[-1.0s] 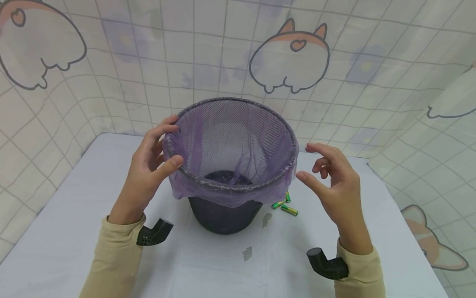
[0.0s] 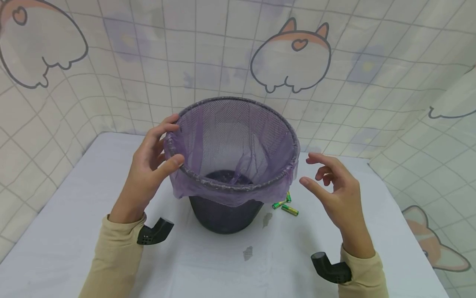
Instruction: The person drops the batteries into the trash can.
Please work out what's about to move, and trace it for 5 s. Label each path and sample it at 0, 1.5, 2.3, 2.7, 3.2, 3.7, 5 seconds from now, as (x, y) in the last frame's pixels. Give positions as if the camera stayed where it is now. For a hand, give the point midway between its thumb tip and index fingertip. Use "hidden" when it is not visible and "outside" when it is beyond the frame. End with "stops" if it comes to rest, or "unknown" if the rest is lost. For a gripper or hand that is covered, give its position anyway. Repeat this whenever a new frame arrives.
right hand: (303, 168) (297, 184) (294, 192) (294, 195) (292, 199) (289, 202) (285, 208)

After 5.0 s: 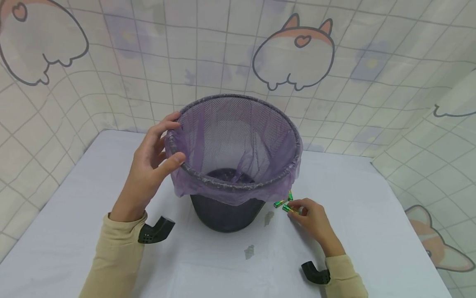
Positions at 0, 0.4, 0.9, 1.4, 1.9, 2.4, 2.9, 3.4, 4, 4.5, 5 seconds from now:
green and yellow battery: (290, 210) (291, 210) (294, 206) (297, 203) (302, 199) (304, 195) (309, 193) (312, 186) (314, 181) (318, 175) (317, 164)
right hand: (287, 208) (287, 207) (291, 203) (294, 200) (298, 197) (300, 194) (307, 191) (309, 186) (311, 180) (314, 174) (316, 164)

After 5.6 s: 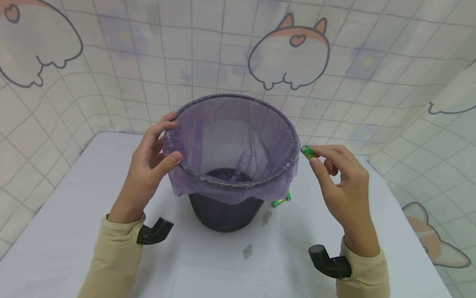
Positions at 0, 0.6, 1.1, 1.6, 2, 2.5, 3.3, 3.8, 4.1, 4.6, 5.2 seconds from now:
green and yellow battery: (309, 154) (300, 151) (296, 153) (261, 174) hidden hidden hidden hidden hidden hidden hidden
right hand: (308, 155) (299, 152) (293, 152) (294, 150) (301, 155) (303, 163) (302, 169) (299, 171) (298, 172) (295, 173) (292, 176)

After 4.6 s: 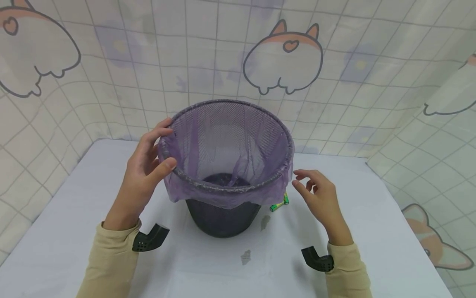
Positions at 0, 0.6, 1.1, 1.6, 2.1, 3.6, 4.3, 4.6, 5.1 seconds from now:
green and yellow battery: (286, 199) (286, 199) (286, 199) (286, 199) (286, 199) (286, 195) (290, 190) (292, 186) (295, 182)
right hand: (292, 176) (289, 179) (285, 183) (283, 188) (284, 189) (281, 193) (285, 188) (288, 184) (290, 181)

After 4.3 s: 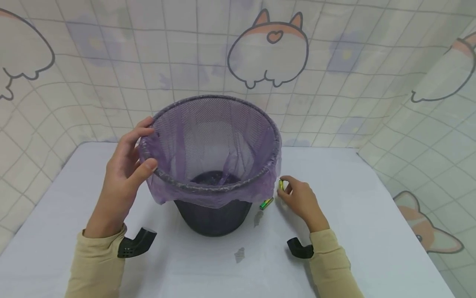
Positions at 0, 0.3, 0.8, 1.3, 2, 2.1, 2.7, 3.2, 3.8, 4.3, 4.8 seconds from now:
green and yellow battery: (281, 185) (283, 181) (285, 177) (290, 172) (292, 170) (293, 169) (297, 167) (299, 167) (299, 162) (298, 156) (294, 152)
right hand: (277, 183) (279, 180) (281, 176) (285, 171) (289, 169) (289, 169) (293, 168) (295, 167) (296, 162) (296, 155) (292, 153)

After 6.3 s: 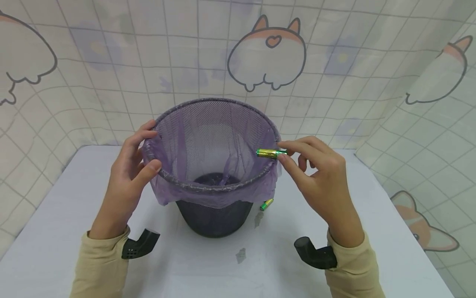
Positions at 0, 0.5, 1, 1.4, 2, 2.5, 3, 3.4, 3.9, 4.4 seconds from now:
right hand: (278, 152) (278, 153) (284, 157) (286, 160) (287, 166) (286, 170) (284, 171) (283, 172) (279, 174) (275, 178)

